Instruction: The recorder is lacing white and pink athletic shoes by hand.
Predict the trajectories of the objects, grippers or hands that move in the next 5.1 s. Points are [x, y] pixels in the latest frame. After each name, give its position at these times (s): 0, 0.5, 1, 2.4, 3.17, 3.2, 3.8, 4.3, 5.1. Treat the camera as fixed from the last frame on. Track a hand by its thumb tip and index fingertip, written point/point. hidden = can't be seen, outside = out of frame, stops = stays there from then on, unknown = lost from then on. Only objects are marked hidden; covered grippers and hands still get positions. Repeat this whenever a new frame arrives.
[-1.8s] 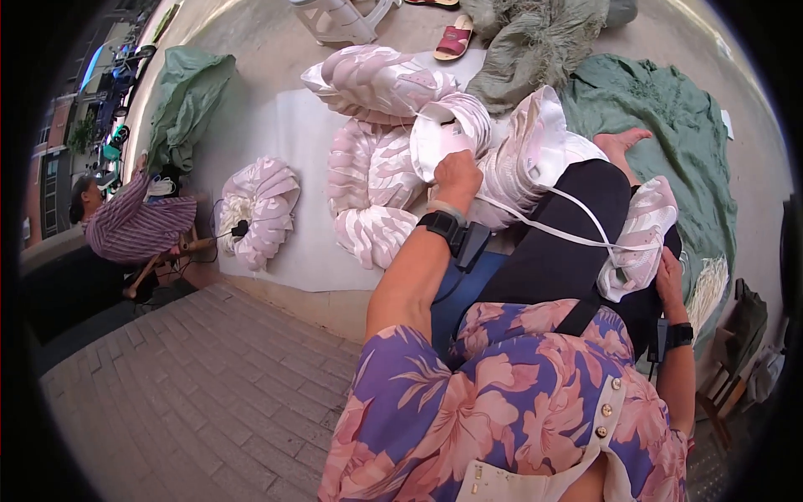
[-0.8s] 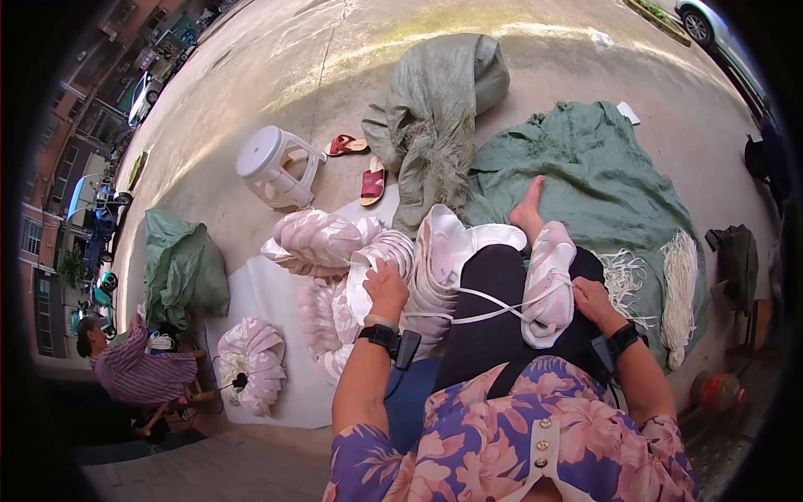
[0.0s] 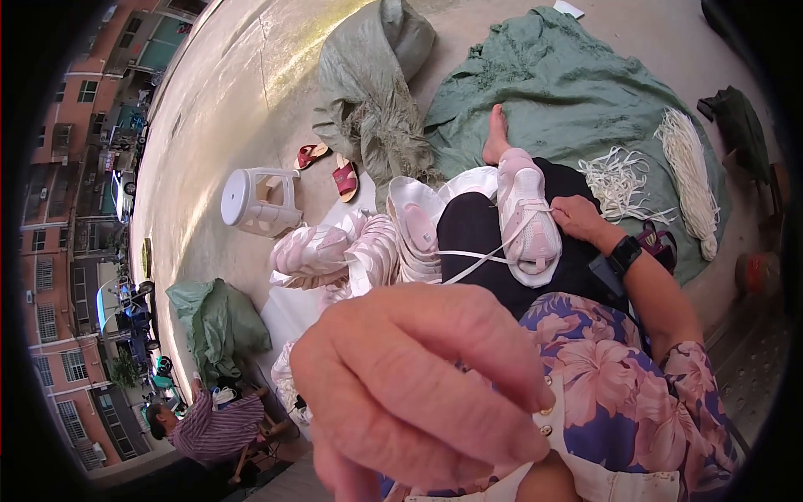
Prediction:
white shoelace: [524, 215] [536, 215] [554, 215] [525, 218] [529, 213] [529, 214] [529, 212] [527, 214] [494, 231]
left hand: [412, 497]/[486, 452] outside [513, 252]/[512, 241] [496, 236]/[491, 216] [490, 246]/[485, 217] [489, 245]/[484, 217] [484, 242]/[482, 217] [469, 253]/[467, 234] [359, 301]/[357, 295]
right hand: [553, 211]/[556, 215] [553, 217]/[555, 218] [582, 236]/[588, 235] [533, 252]/[541, 230] [563, 217]/[566, 214] [563, 215]/[566, 211] [560, 215]/[564, 213] [591, 220]/[593, 215] [705, 236]/[706, 233]

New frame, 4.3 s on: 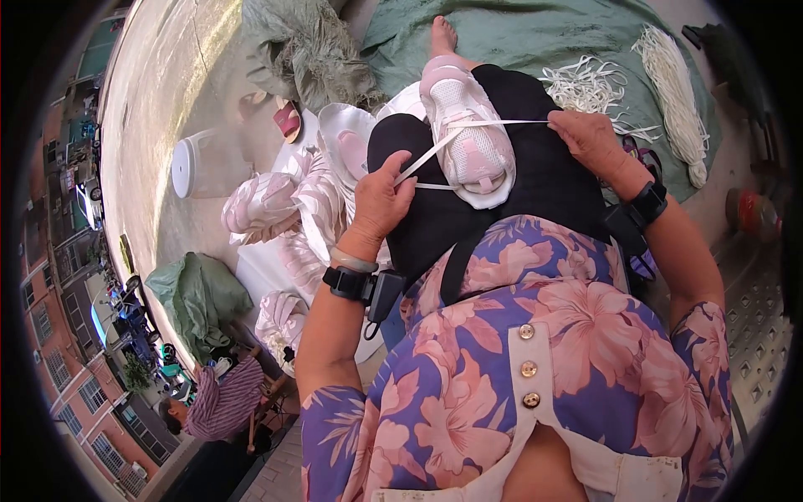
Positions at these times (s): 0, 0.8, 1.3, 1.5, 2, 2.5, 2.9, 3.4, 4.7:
white and pink athletic shoe upper: [467, 131] [470, 130] [451, 139] [464, 131] [469, 130] [467, 128] [466, 130] [466, 128] [458, 122]
white shoelace: [464, 124] [467, 125] [447, 131] [461, 126] [466, 128] [461, 122] [462, 124] [460, 122] [446, 127]
left hand: [410, 177]/[406, 155] [303, 249]/[299, 244] [216, 278]/[213, 276] [250, 248]/[255, 264] [448, 154]/[449, 166] [416, 121]/[425, 133] [429, 132]/[432, 141] [433, 137]/[438, 148] [445, 137]/[431, 127]
right hand: [558, 128]/[560, 123] [698, 160]/[698, 157] [761, 167]/[762, 159] [714, 170]/[714, 177] [512, 136]/[514, 143] [492, 110]/[491, 113] [490, 112]/[493, 118] [482, 123]/[489, 118] [467, 141]/[462, 136]

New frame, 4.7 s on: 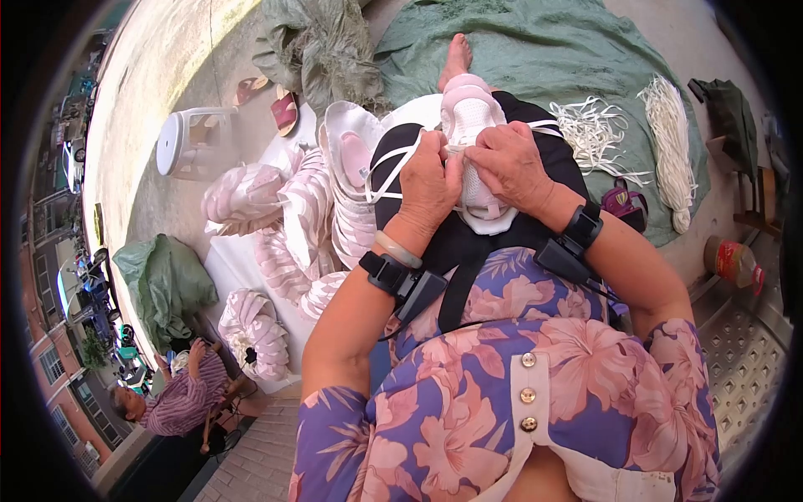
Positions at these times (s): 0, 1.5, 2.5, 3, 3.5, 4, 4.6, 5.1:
white and pink athletic shoe upper: [474, 144] [479, 157] [482, 154] [487, 147] [485, 142] [487, 136] [491, 143] [487, 152]
white shoelace: [462, 147] [477, 145] [480, 139] [496, 129] [506, 126] [512, 123] [518, 131] [500, 137]
left hand: [457, 157]/[445, 145] [454, 169]/[455, 154] [446, 137]/[441, 127] [469, 146]/[468, 135] [505, 151]/[500, 143] [513, 146]/[507, 134] [506, 150]/[505, 133] [487, 173]/[488, 163]
right hand: [481, 165]/[476, 159] [525, 171]/[530, 169] [530, 167]/[522, 155] [598, 183]/[606, 191] [521, 157]/[523, 126] [521, 154]/[517, 116] [527, 161]/[525, 124] [507, 177]/[511, 134]

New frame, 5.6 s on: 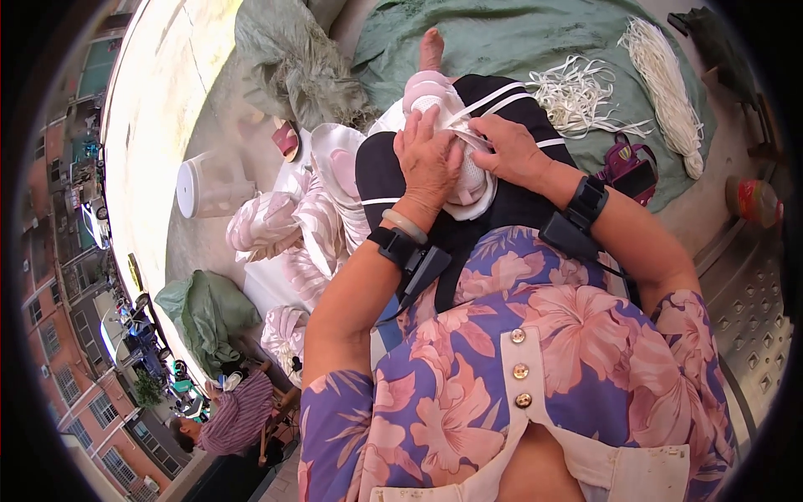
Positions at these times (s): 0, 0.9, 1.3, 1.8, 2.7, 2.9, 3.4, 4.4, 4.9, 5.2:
white shoelace: [460, 128] [440, 145] [445, 138] [449, 138] [452, 138] [448, 137] [444, 145] [442, 150] [447, 145] [450, 144]
left hand: [458, 146]/[454, 134] [299, 284]/[298, 284] [424, 173]/[420, 145] [442, 175]/[443, 145] [436, 163]/[431, 144] [427, 163]/[422, 164] [365, 241]/[364, 242] [375, 226]/[375, 233] [367, 218]/[370, 225] [353, 230]/[350, 222]
right hand: [477, 153]/[470, 124] [472, 156]/[468, 123] [460, 109]/[465, 96] [457, 114]/[452, 115] [470, 127]/[484, 131] [465, 126]/[476, 128] [465, 126]/[471, 129] [455, 135]/[467, 158] [511, 144]/[500, 141] [583, 138]/[574, 129]

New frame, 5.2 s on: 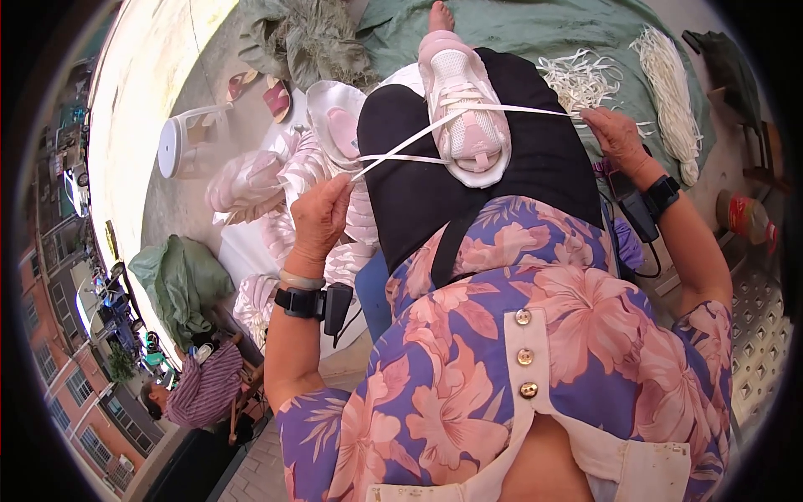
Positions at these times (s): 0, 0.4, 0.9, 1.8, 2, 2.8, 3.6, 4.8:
left hand: [346, 188]/[344, 179] [235, 231]/[234, 232] [429, 155]/[430, 170] [434, 126]/[436, 135] [431, 123]/[434, 134] [414, 116]/[419, 131] [429, 127]/[430, 130] [429, 102]/[423, 89]
right hand: [593, 124]/[586, 114] [691, 151]/[691, 144] [521, 120]/[520, 131] [492, 114]/[488, 118] [501, 106]/[496, 111] [498, 99]/[493, 95] [493, 92]/[493, 87] [506, 108]/[509, 104]

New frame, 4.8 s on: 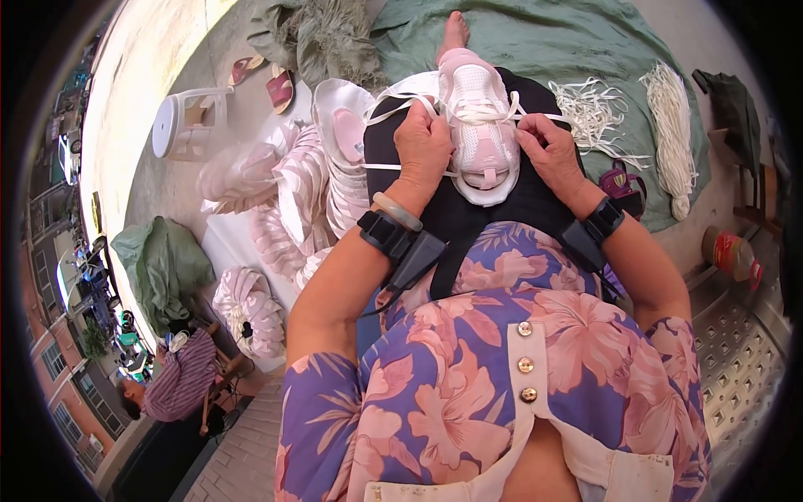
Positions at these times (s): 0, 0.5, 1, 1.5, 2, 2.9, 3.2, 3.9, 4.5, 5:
white shoelace: [478, 113] [466, 116] [457, 116] [452, 117] [485, 124] [478, 122] [474, 121] [485, 133] [482, 127] [467, 125]
left hand: [444, 117]/[438, 102] [465, 145]/[439, 122] [460, 145]/[454, 132] [456, 139]/[458, 123] [459, 145]/[456, 127] [424, 106]/[435, 98] [423, 107]/[435, 107] [483, 101]/[487, 103] [388, 105]/[400, 122] [497, 165]/[505, 149]
right hand: [519, 133]/[522, 130] [495, 135]/[490, 125] [471, 134]/[471, 126] [467, 129]/[465, 115] [634, 202]/[636, 196] [535, 167]/[528, 144] [516, 147]/[516, 147] [631, 189]/[625, 192] [549, 160]/[540, 164] [498, 174]/[493, 178]

